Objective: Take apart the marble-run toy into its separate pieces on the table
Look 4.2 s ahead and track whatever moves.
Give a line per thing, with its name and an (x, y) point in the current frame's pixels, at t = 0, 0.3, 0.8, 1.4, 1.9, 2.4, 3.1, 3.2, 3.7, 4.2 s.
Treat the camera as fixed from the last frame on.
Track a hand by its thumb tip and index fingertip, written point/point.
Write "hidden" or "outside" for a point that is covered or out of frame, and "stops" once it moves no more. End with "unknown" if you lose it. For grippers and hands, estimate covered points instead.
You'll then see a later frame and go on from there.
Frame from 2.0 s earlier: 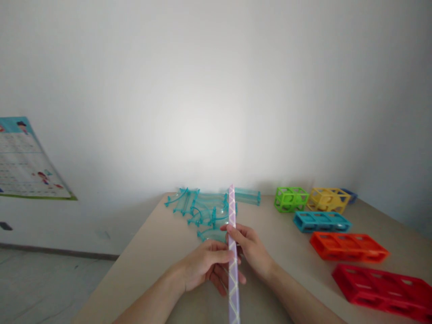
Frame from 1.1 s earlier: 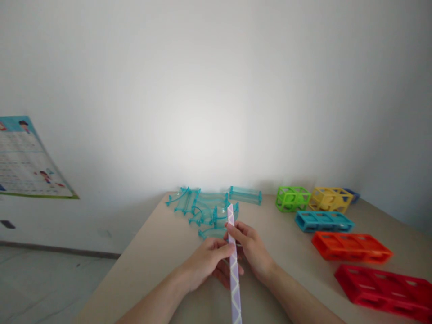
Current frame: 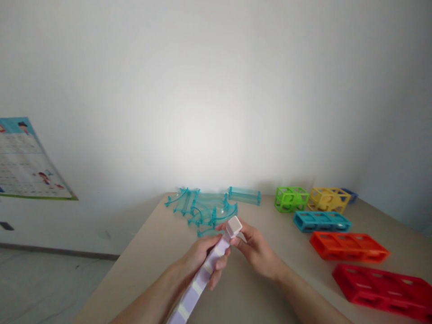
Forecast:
purple and white snake twist puzzle: (203, 277) (204, 277) (223, 271) (223, 273) (215, 277) (212, 273) (214, 269) (216, 268) (220, 266) (236, 269)
left hand: (223, 233)/(231, 253) (221, 227)/(228, 244) (223, 227)/(226, 238) (221, 226)/(223, 244) (215, 221)/(217, 238) (213, 220)/(210, 240) (212, 218)/(211, 233) (218, 224)/(216, 233) (220, 228)/(220, 231) (220, 229)/(220, 226)
right hand: (231, 237)/(221, 230) (232, 233)/(227, 225) (233, 220)/(230, 226) (223, 234)/(223, 230) (227, 249)/(211, 231) (215, 240)/(218, 258) (209, 257)/(215, 274) (210, 252)/(215, 269) (215, 246)/(217, 262) (222, 238)/(215, 254)

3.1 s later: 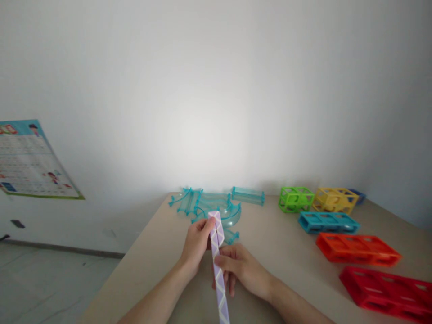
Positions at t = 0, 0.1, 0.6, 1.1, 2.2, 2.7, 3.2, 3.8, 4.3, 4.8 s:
purple and white snake twist puzzle: (218, 269) (220, 268) (224, 266) (240, 270) (264, 275) (274, 268) (245, 224) (246, 225) (245, 225) (243, 223)
left hand: (216, 218)/(214, 233) (221, 224)/(220, 233) (223, 227)/(223, 231) (224, 229)/(223, 226) (225, 241)/(222, 235) (220, 235)/(220, 229) (221, 225)/(220, 220) (227, 233)/(227, 231) (223, 234)/(231, 235) (225, 235)/(231, 235)
right hand: (213, 257)/(218, 274) (214, 252)/(219, 269) (219, 245)/(220, 262) (226, 238)/(218, 254) (228, 244)/(223, 255) (228, 242)/(225, 256) (229, 229)/(228, 233) (229, 231)/(229, 238) (231, 232)/(228, 236) (237, 230)/(234, 228)

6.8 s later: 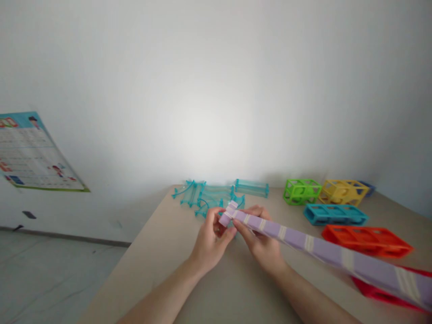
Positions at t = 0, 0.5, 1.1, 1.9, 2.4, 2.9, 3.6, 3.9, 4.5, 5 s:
purple and white snake twist puzzle: (287, 235) (290, 245) (282, 206) (254, 205) (240, 224) (261, 211) (262, 215) (259, 216) (262, 215) (268, 215)
left hand: (233, 224)/(227, 213) (228, 226)/(230, 215) (228, 222)/(231, 227) (233, 223)/(231, 239) (235, 233)/(245, 247) (225, 220)/(232, 218) (222, 215)/(233, 219) (222, 215)/(233, 219) (225, 218)/(233, 222) (230, 219)/(237, 223)
right hand: (238, 221)/(244, 218) (241, 226)/(250, 225) (236, 221)/(240, 228) (235, 222)/(240, 224) (240, 217)/(239, 221) (249, 208)/(248, 218) (244, 219)/(242, 219) (245, 217)/(243, 221) (246, 217)/(243, 216) (245, 213)/(245, 213)

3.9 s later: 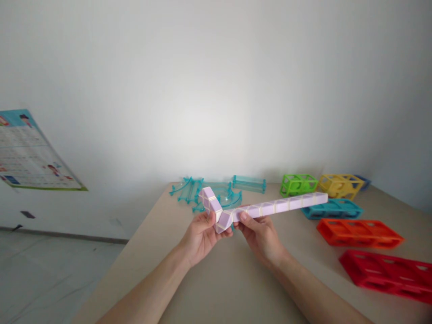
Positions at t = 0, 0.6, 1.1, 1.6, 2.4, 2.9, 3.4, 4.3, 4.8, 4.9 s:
purple and white snake twist puzzle: (254, 211) (257, 210) (262, 210) (283, 227) (262, 202) (257, 202) (245, 215) (247, 210) (242, 215) (242, 215)
left hand: (217, 210)/(229, 214) (221, 213)/(229, 218) (225, 214)/(232, 218) (216, 208)/(224, 216) (234, 231)/(233, 215) (228, 221)/(231, 221) (238, 240)/(232, 220) (226, 213)/(232, 222) (227, 217)/(235, 229) (226, 217)/(235, 229)
right hand: (240, 212)/(238, 216) (241, 212)/(239, 211) (240, 208)/(240, 208) (233, 219)/(234, 210) (240, 207)/(238, 213) (239, 209)/(236, 212) (243, 204)/(237, 223) (230, 220)/(230, 220) (232, 214)/(234, 222) (232, 216)/(233, 222)

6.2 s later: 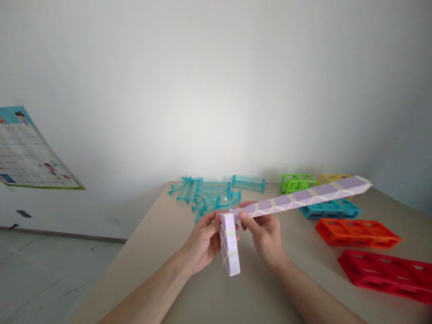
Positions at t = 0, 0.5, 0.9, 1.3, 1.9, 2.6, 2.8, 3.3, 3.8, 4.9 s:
purple and white snake twist puzzle: (263, 208) (286, 229) (278, 225) (253, 210) (244, 210) (256, 211) (257, 210) (249, 212) (237, 211) (237, 204)
left hand: (224, 215)/(231, 216) (230, 232)/(225, 216) (233, 236)/(231, 210) (227, 218)/(232, 235) (224, 212)/(231, 226) (228, 226)/(236, 217) (227, 224)/(236, 220) (221, 214)/(230, 234) (227, 222)/(236, 240) (228, 216)/(229, 209)
right hand: (240, 212)/(240, 209) (241, 219)/(241, 212) (244, 219)/(235, 214) (236, 212)/(239, 223) (235, 215)/(237, 225) (234, 214)/(236, 227) (234, 217)/(234, 224) (231, 221)/(232, 229) (233, 218)/(238, 231) (232, 215)/(232, 219)

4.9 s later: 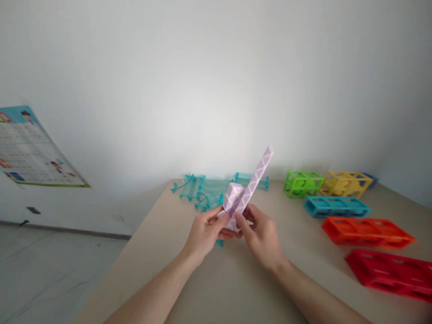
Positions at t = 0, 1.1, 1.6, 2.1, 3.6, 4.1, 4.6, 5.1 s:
purple and white snake twist puzzle: (242, 202) (226, 203) (232, 206) (230, 208) (231, 238) (224, 237) (227, 231) (230, 228)
left hand: (232, 214)/(233, 207) (231, 224)/(235, 228) (231, 218)/(236, 222) (236, 222)/(233, 226) (229, 214)/(240, 241) (224, 213)/(242, 242) (222, 210)/(240, 235) (217, 206)/(240, 233)
right hand: (236, 213)/(236, 217) (233, 224)/(235, 194) (239, 208)/(234, 204) (237, 211)/(230, 205) (235, 210)/(241, 231) (243, 214)/(236, 216) (241, 214)/(241, 227) (238, 216)/(242, 215)

